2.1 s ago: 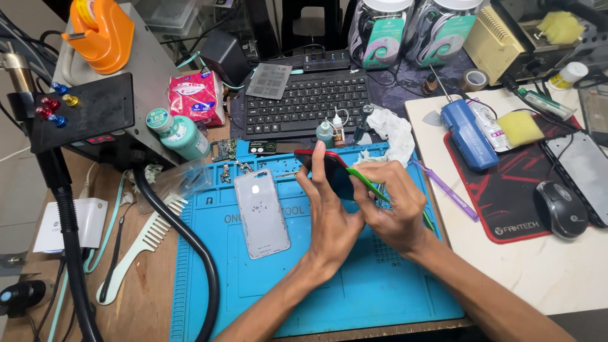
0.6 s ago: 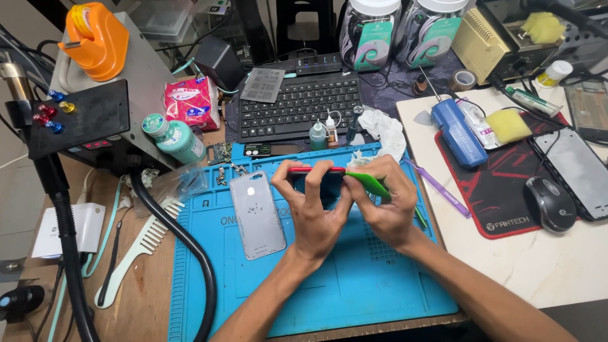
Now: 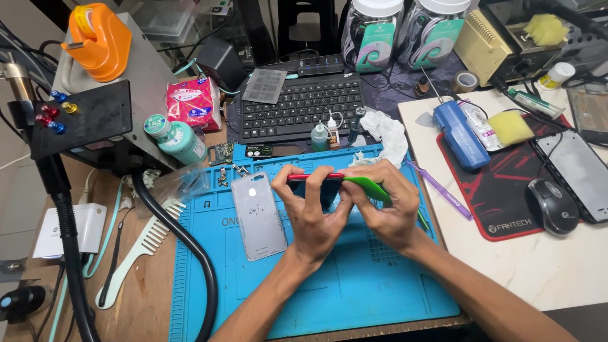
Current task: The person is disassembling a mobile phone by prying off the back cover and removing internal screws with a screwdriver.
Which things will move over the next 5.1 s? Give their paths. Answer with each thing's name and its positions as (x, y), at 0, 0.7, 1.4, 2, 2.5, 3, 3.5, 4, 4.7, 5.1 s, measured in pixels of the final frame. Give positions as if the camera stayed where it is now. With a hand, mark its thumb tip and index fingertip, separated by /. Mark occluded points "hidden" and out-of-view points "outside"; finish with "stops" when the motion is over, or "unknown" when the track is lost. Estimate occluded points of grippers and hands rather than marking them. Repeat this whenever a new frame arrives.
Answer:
pink phone mid-frame: (314, 177) (312, 178) (311, 181) (312, 180) (314, 176) (321, 169) (322, 199) (321, 198) (326, 201) (333, 207)
phone body with screen and battery: (326, 192) (325, 191) (324, 193) (324, 191) (325, 190) (330, 187) (322, 199) (321, 198) (326, 201) (333, 207)
green plastic pry card: (368, 188) (358, 190) (360, 193) (360, 195) (363, 187) (371, 184) (407, 152) (414, 141) (389, 169) (392, 170)
left hand: (345, 183)/(331, 169) (344, 183)/(332, 173) (343, 185)/(333, 176) (342, 184)/(332, 174) (345, 185)/(323, 158) (351, 186)/(330, 153) (306, 162)/(338, 131) (301, 159)/(335, 129) (324, 172)/(337, 147) (333, 170)/(340, 153)
right hand: (344, 180)/(348, 179) (344, 180)/(344, 178) (345, 183)/(346, 185) (344, 183)/(344, 178) (346, 181)/(346, 177) (354, 175)/(354, 171) (398, 132)/(395, 136) (421, 121)/(408, 127) (390, 150)/(389, 146) (359, 147)/(366, 123)

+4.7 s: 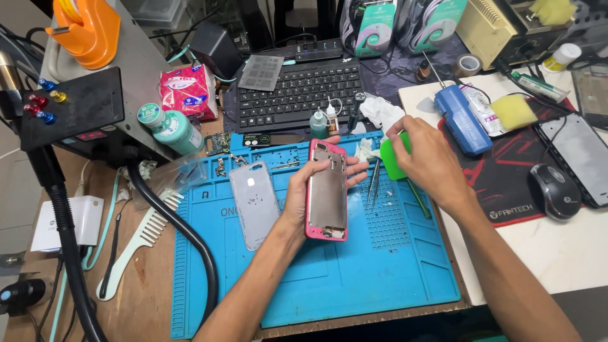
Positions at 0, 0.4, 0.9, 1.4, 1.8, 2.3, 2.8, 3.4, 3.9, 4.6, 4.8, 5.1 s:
pink phone mid-frame: (328, 191) (335, 197) (333, 200) stops
phone body with screen and battery: (328, 191) (335, 197) (333, 200) stops
black precision screwdriver: (354, 112) (354, 112) (352, 119) (365, 138) (345, 156) (343, 158) (344, 167) stops
left hand: (325, 162)/(338, 136) (335, 160)/(341, 142) (325, 164)/(318, 153) (322, 166)/(315, 160) (327, 167)/(322, 157) (327, 166)/(322, 155) (327, 167)/(322, 153) (319, 174)/(340, 133) (314, 172)/(340, 161) (319, 176)/(341, 138) (321, 177)/(349, 154) (316, 175)/(341, 158)
right hand: (392, 138)/(391, 134) (360, 135)/(367, 110) (350, 131)/(356, 122) (354, 151)/(345, 134) (348, 169)/(357, 131) (345, 171)/(351, 139) (350, 155)/(354, 146) (343, 158)/(349, 145) (339, 161)/(343, 150) (346, 163)/(351, 157) (349, 156)/(350, 148) (346, 163)/(352, 157)

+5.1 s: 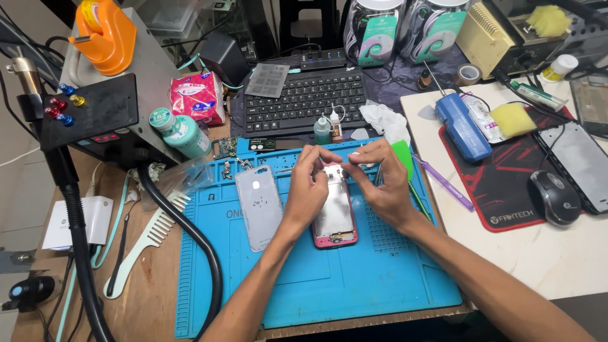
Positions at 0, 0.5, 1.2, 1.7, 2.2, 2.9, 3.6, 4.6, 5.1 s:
black precision screwdriver: (347, 166) (347, 167) (347, 168) (347, 166) (349, 164) (344, 163) (357, 153) (374, 147) (360, 152)
left hand: (318, 177)/(343, 161) (318, 176)/(342, 169) (322, 178)/(345, 168) (323, 180)/(348, 165) (320, 176)/(346, 164) (318, 176)/(340, 167) (333, 169)/(343, 159) (346, 166)/(345, 165) (333, 166)/(338, 163)
right hand: (348, 165)/(353, 159) (348, 164)/(355, 158) (346, 164)/(349, 156) (345, 166)/(349, 157) (339, 173)/(350, 154) (336, 174)/(342, 151) (354, 164)/(364, 135) (364, 157)/(383, 124) (351, 165)/(352, 145)

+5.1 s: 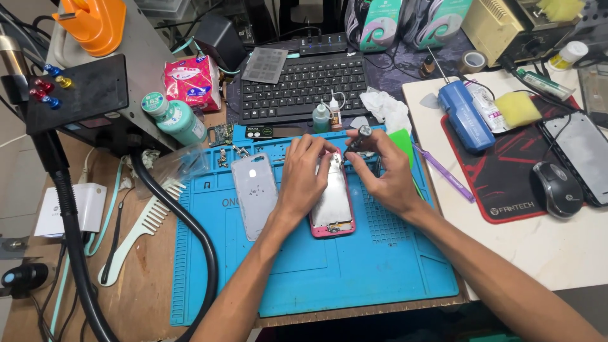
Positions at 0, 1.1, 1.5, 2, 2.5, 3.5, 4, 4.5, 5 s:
black precision screwdriver: (358, 141) (350, 147) (353, 153) (349, 155) (349, 150) (352, 145) (363, 138) (366, 137) (319, 136)
left hand: (330, 155)/(336, 152) (330, 163)/(339, 161) (336, 167)/(342, 163) (342, 173)/(340, 165) (342, 173)/(338, 164) (341, 170)/(337, 167) (344, 164)/(341, 164) (344, 158)/(337, 163) (310, 163)/(305, 167)
right hand: (349, 154)/(350, 133) (346, 159)/(356, 132) (361, 148)/(365, 137) (354, 151)/(359, 138) (340, 159)/(356, 133) (352, 157)/(365, 125) (355, 153)/(381, 118) (356, 152)/(383, 115) (316, 154)/(331, 112)

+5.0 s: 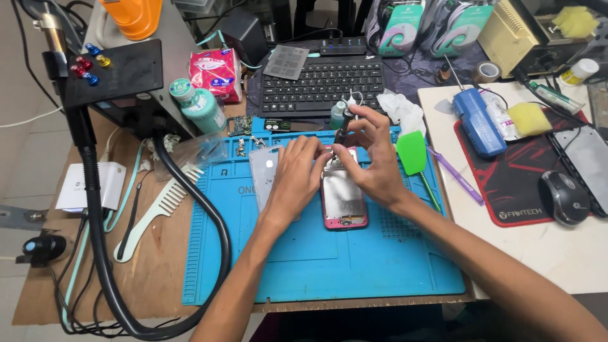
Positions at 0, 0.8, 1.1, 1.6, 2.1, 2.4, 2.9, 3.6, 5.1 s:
pink phone mid-frame: (344, 190) (344, 190) (344, 190) (344, 190) (342, 188) (341, 190) (335, 156) (323, 150) (329, 148)
phone body with screen and battery: (344, 190) (344, 190) (344, 190) (344, 190) (342, 189) (341, 190) (334, 156) (322, 151) (317, 154)
black precision screwdriver: (342, 129) (289, 131) (302, 126) (370, 132) (365, 165) (369, 164) (401, 144) (370, 172) (361, 178)
left hand: (330, 155)/(324, 159) (267, 167)/(266, 170) (265, 167)/(266, 172) (327, 170)/(318, 153) (335, 164)/(322, 143) (347, 170)/(331, 152) (338, 130)/(337, 122) (298, 127)/(332, 119) (307, 135)/(319, 116)
right hand: (338, 146)/(356, 106) (288, 145)/(298, 104) (302, 140)/(314, 99) (366, 141)/(357, 107) (359, 178)/(356, 153) (359, 175)/(358, 151) (381, 132)/(377, 136) (336, 175)/(346, 140) (329, 188)/(339, 138)

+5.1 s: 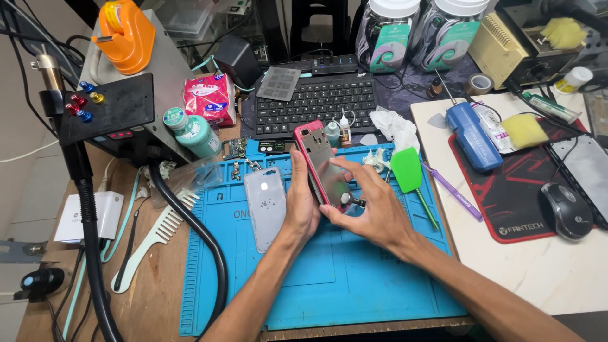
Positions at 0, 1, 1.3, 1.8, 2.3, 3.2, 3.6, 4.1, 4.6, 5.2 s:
pink phone mid-frame: (321, 168) (330, 168) (328, 167) (343, 167) (362, 168) (347, 197) (356, 199) stops
phone body with screen and battery: (312, 173) (313, 176) (312, 174) (316, 171) (319, 173) (305, 178) (311, 179) (325, 187) stops
black precision screwdriver: (352, 200) (355, 200) (354, 200) (369, 192) (394, 170) (371, 181) (386, 159) (394, 153) (397, 148) (389, 143)
left hand: (297, 158)/(309, 138) (298, 158)/(303, 142) (300, 158)/(311, 138) (330, 164)/(315, 140) (333, 167)/(318, 139) (314, 168)/(305, 150) (320, 167)/(314, 155) (332, 173)/(329, 166) (334, 174)/(332, 167) (328, 171)/(326, 161)
right hand: (321, 212)/(329, 160) (326, 211)/(332, 157) (327, 213)/(332, 159) (345, 189)/(341, 157) (377, 157)/(376, 142) (356, 184)/(357, 176) (375, 164)/(376, 165) (391, 155)/(395, 132) (396, 156)/(398, 133) (385, 145)/(389, 147)

